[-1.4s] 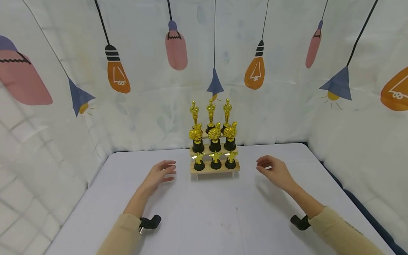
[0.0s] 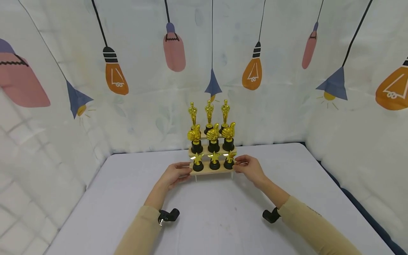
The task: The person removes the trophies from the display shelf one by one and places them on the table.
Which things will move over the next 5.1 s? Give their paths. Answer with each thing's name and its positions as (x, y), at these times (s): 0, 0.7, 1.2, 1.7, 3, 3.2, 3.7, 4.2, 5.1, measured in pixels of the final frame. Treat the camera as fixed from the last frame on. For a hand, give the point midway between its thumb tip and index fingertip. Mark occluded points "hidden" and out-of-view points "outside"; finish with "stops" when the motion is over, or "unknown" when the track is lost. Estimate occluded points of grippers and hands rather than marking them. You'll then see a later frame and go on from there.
gold star trophy: (229, 160) (229, 160) (229, 160) (230, 162) (224, 170) (219, 174) (210, 179) (203, 182) (198, 183)
right hand: (229, 165) (226, 164) (224, 164) (225, 165) (218, 176) (214, 180) (203, 185) (197, 188) (191, 189)

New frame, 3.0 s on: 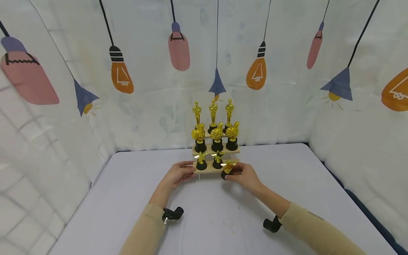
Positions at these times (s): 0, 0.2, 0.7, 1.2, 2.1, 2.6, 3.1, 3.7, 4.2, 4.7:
gold star trophy: (227, 169) (222, 173) (213, 178) (207, 181) (201, 182) stops
right hand: (222, 175) (217, 179) (206, 184) (201, 186) (195, 187) (195, 189) (202, 187) (210, 173) (217, 163) (214, 163)

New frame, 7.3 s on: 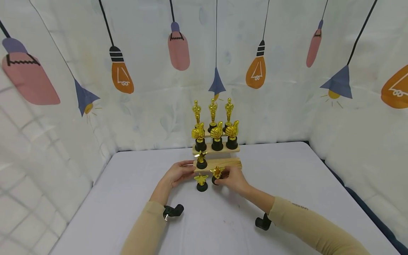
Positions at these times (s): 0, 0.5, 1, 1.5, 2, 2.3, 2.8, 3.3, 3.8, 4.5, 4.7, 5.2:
right hand: (211, 180) (212, 184) (211, 185) (210, 185) (216, 186) (220, 181) (223, 171) (216, 164) (206, 162) (198, 162) (197, 163) (195, 165)

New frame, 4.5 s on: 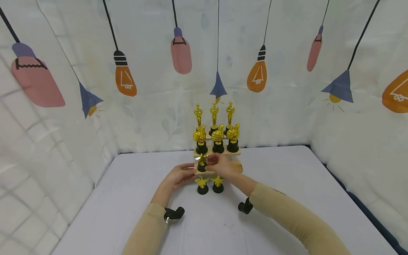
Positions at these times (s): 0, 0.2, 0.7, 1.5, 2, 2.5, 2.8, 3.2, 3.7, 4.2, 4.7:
gold star trophy: (202, 163) (202, 163) (202, 164) (204, 165) (211, 164) (219, 163) (223, 162) (227, 164) (233, 168) (238, 172) (236, 178)
right hand: (199, 165) (198, 165) (196, 167) (197, 169) (205, 167) (213, 166) (218, 165) (222, 168) (227, 171) (232, 176) (230, 183)

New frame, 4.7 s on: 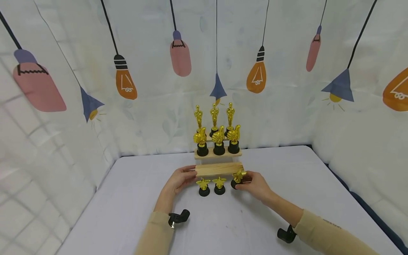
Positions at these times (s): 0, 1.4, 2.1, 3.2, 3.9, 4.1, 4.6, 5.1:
right hand: (231, 184) (229, 189) (231, 189) (241, 156) (235, 144) (234, 143) (231, 143) (228, 144)

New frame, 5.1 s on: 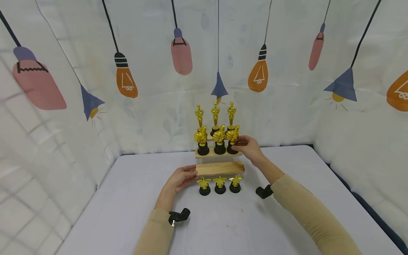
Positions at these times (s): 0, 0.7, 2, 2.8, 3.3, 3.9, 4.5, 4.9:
gold thumbs-up trophy: (233, 140) (235, 141) (235, 157) (225, 173) (217, 184) (211, 191) (205, 197) (204, 195)
right hand: (229, 143) (230, 145) (229, 163) (220, 178) (212, 188) (205, 197) (199, 202) (198, 201)

